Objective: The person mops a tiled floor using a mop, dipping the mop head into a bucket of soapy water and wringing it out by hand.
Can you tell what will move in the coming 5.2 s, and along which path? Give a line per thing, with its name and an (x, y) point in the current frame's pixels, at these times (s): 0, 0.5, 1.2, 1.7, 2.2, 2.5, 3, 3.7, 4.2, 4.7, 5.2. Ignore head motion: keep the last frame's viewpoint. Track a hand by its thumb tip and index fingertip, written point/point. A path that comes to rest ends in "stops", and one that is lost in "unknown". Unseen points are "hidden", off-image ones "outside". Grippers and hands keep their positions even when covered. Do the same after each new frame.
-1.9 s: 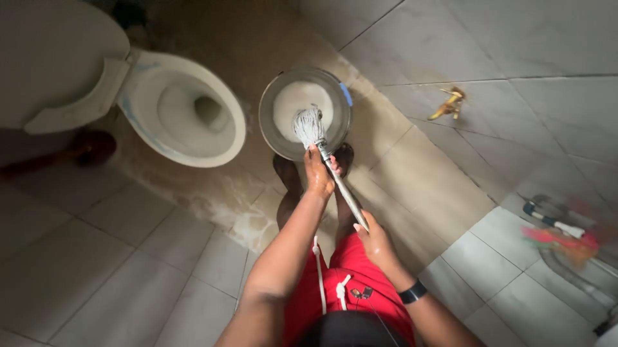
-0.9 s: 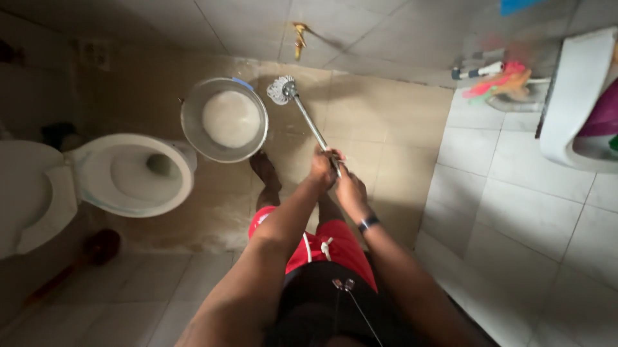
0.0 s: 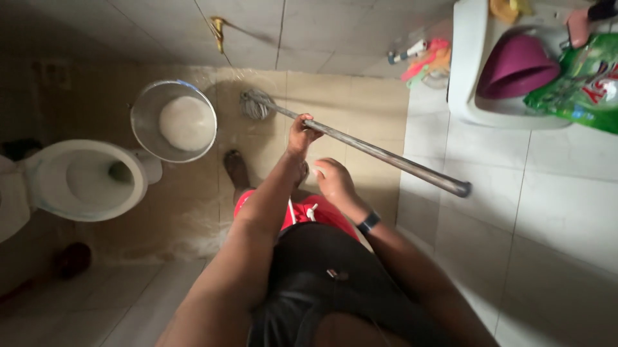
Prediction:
string mop with metal handle: (328, 132) (300, 142) (392, 146) (391, 162) (487, 189) (443, 188) (471, 187) (424, 178) (495, 191) (494, 189) (422, 169)
left hand: (315, 128)/(311, 117) (300, 119)/(295, 125) (388, 142)/(379, 138) (361, 142)/(358, 146) (456, 180)/(447, 177) (404, 174)/(403, 169) (424, 173)/(425, 174) (385, 171)/(383, 171) (444, 168)/(443, 167) (446, 177)/(447, 173) (388, 148)/(383, 145)
right hand: (316, 170)/(318, 159) (369, 208)/(365, 205) (480, 221)/(471, 209) (514, 232)/(487, 229) (605, 268)/(591, 262) (588, 254)/(571, 251) outside/(616, 260) (567, 232)/(553, 233) outside outside (519, 235)/(512, 232)

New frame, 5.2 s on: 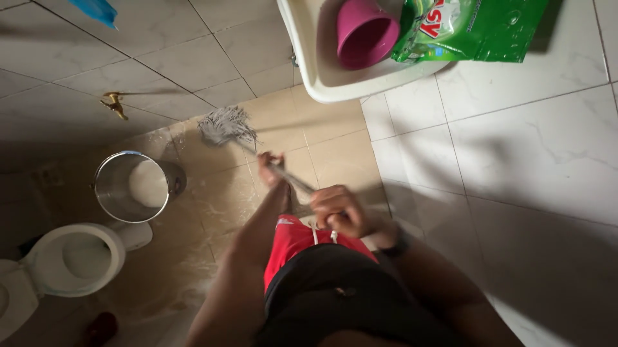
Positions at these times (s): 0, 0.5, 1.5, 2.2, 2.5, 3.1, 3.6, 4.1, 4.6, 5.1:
string mop with metal handle: (279, 171) (375, 155) (316, 163) (302, 183) (276, 190) (391, 180) (278, 188) (346, 163) (318, 154) (256, 165)
left hand: (282, 153)/(274, 153) (382, 152)/(373, 148) (324, 147)/(318, 147) (307, 178)/(305, 176) (284, 179)/(277, 184) (399, 173)/(391, 171) (283, 179)/(281, 180) (353, 150)/(347, 155) (329, 148)/(325, 146) (268, 156)/(263, 159)
right hand: (331, 218)/(323, 217) (394, 216)/(388, 217) (359, 217)/(348, 210) (370, 212)/(359, 206) (356, 242)/(352, 242) (476, 258)/(465, 232) (349, 210)/(336, 210) (401, 225)/(387, 217) (389, 209)/(373, 200) (298, 198)/(292, 200)

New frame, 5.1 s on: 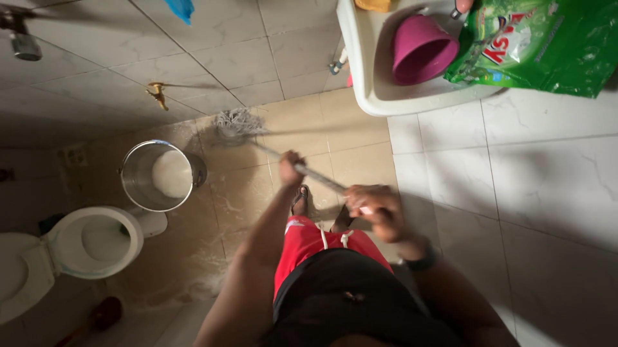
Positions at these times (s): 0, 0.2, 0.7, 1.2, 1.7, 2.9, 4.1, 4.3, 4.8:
string mop with metal handle: (303, 170) (354, 157) (390, 173) (292, 195) (415, 222) (418, 256) (405, 259) (425, 264) (361, 277)
left hand: (304, 160)/(299, 162) (355, 147)/(353, 147) (391, 168)/(388, 166) (297, 184)/(291, 188) (406, 206)/(404, 206) (405, 228)/(402, 229) (395, 238)/(394, 240) (424, 248)/(416, 244) (355, 257)/(351, 255)
right hand: (366, 209)/(358, 210) (411, 222)/(402, 223) (475, 253)/(456, 240) (343, 259)/(336, 261) (479, 322)/(459, 318) outside outside outside outside

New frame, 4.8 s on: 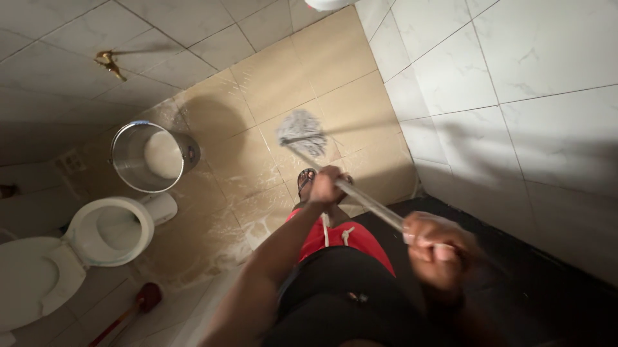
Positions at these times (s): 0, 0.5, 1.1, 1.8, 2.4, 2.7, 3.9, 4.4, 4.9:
string mop with metal handle: (343, 185) (348, 188) (411, 171) (303, 194) (395, 159) (366, 168) (372, 135) (267, 142) (346, 89)
left hand: (346, 179)/(341, 178) (352, 171)/(341, 180) (422, 164)/(409, 164) (304, 178)/(299, 186) (399, 147)/(390, 150) (371, 161)/(364, 163) (389, 133)/(379, 133) (276, 134)/(270, 139) (347, 85)/(341, 88)
right hand: (445, 251)/(428, 242) (537, 336)/(504, 328) (440, 255)/(432, 240) (375, 239)/(363, 243) (414, 242)/(407, 241) (467, 257)/(437, 243) (428, 219)/(414, 211) (322, 190)/(319, 190) (416, 129)/(409, 125)

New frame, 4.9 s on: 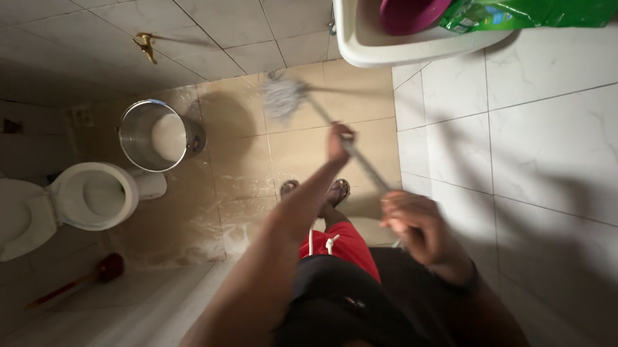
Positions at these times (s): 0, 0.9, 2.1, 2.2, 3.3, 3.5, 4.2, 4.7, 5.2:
string mop with metal handle: (350, 147) (265, 151) (360, 158) (318, 166) (388, 184) (340, 184) (349, 157) (392, 155) (277, 140)
left hand: (355, 135)/(348, 135) (276, 142)/(271, 146) (357, 158)/(358, 154) (320, 167)/(321, 161) (387, 185)/(389, 180) (342, 185)/(345, 179) (346, 144)/(345, 147) (390, 158)/(392, 154) (288, 134)/(284, 139)
right hand: (396, 220)/(391, 215) (297, 216)/(286, 212) (491, 204)/(468, 202) (413, 204)/(394, 202) (510, 268)/(515, 256) (465, 233)/(445, 229) (445, 212)/(420, 210) (517, 241)/(507, 235) (324, 176)/(322, 180)

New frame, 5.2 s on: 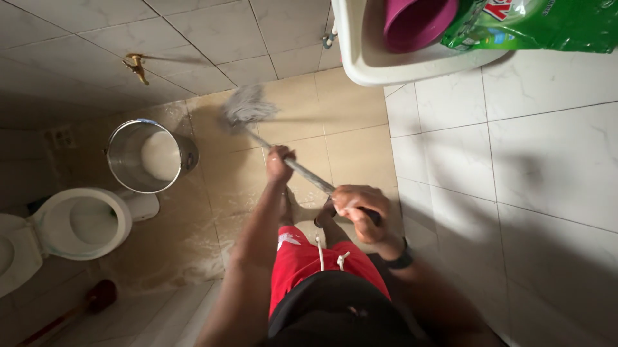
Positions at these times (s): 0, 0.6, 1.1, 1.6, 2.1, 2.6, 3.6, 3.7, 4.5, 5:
string mop with metal handle: (292, 164) (407, 161) (404, 203) (284, 212) (322, 255) (327, 238) (358, 250) (351, 252) (327, 230) (358, 267)
left hand: (295, 152)/(292, 158) (401, 150)/(395, 152) (388, 197)/(388, 195) (282, 203)/(277, 201) (321, 217)/(313, 216) (330, 208)/(323, 204) (353, 241)/(350, 236) (340, 244)/(344, 237) (329, 226)/(325, 219) (341, 259)/(345, 251)
right hand: (356, 209)/(353, 212) (461, 240)/(454, 245) (535, 305)/(510, 294) (340, 292)/(324, 280) outside outside (311, 280)/(296, 271) (309, 271)/(294, 261) (257, 263)/(248, 250) (331, 302)/(319, 278)

